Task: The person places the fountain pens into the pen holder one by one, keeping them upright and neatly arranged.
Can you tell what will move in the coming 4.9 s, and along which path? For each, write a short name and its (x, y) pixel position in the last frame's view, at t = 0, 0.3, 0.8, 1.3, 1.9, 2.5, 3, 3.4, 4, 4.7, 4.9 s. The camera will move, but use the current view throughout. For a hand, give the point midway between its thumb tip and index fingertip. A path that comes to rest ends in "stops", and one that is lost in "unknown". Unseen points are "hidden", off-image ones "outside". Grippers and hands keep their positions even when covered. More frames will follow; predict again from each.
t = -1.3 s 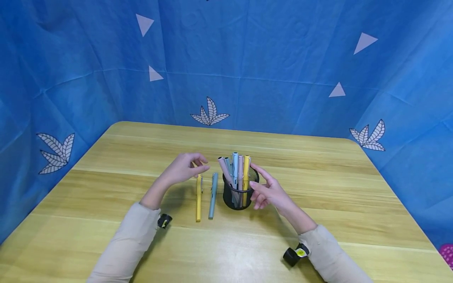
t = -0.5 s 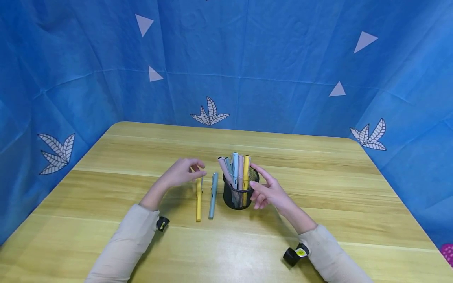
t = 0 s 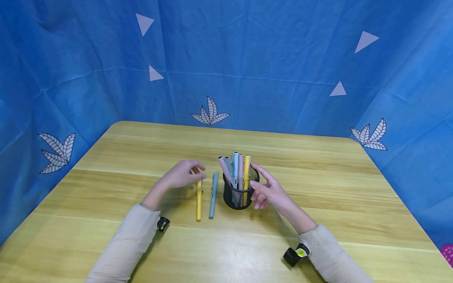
left hand: (208, 173) (207, 174) (208, 177) (208, 177) (209, 175) (208, 177) (206, 181) (206, 183) (204, 184) (207, 180) (206, 180)

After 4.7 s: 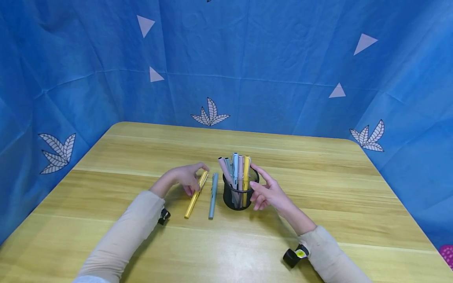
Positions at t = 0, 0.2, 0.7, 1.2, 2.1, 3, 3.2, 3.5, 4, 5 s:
yellow fountain pen: (196, 194) (196, 195) (201, 192) (202, 187) (204, 175) (208, 170) (209, 168) (211, 161) (214, 155) (222, 150)
left hand: (207, 181) (206, 181) (209, 176) (210, 172) (210, 160) (215, 152) (215, 149) (215, 142) (216, 137) (222, 130)

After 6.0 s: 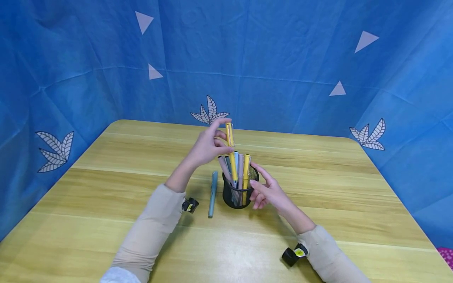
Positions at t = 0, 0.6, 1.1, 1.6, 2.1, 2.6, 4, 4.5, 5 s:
yellow fountain pen: (231, 153) (238, 159) (242, 167) (243, 170) (245, 178) stops
left hand: (235, 134) (242, 140) (247, 148) (249, 153) (249, 159) (249, 162) (237, 155) (231, 151) (227, 152)

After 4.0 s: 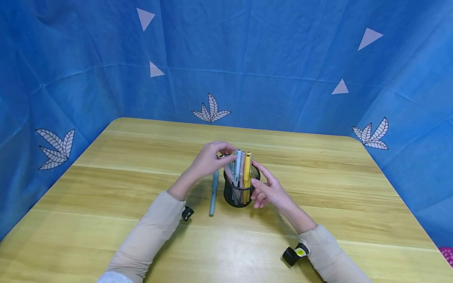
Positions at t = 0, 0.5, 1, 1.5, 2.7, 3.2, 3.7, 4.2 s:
left hand: (238, 154) (232, 150) (228, 150) (223, 151) (215, 153) (215, 160) (216, 167) (216, 175)

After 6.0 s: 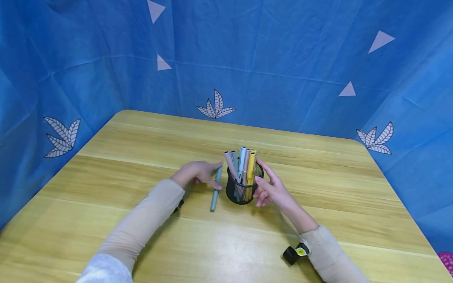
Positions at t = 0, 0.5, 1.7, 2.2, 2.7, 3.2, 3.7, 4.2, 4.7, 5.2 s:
teal fountain pen: (216, 189) (216, 186) (210, 183) (213, 179) (212, 177) (215, 173) (215, 168) (215, 162) (218, 154) (222, 152)
left hand: (225, 175) (224, 174) (224, 174) (225, 168) (225, 164) (229, 158) (230, 155) (228, 147) (231, 143) (234, 137)

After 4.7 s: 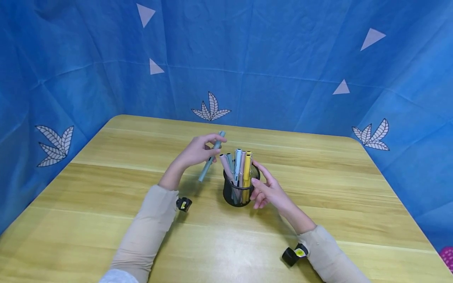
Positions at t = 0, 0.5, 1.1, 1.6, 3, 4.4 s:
teal fountain pen: (212, 156) (216, 155) (222, 153) (224, 145) (234, 152) hidden
left hand: (225, 146) (228, 140) (232, 137) (230, 128) (236, 128) unknown

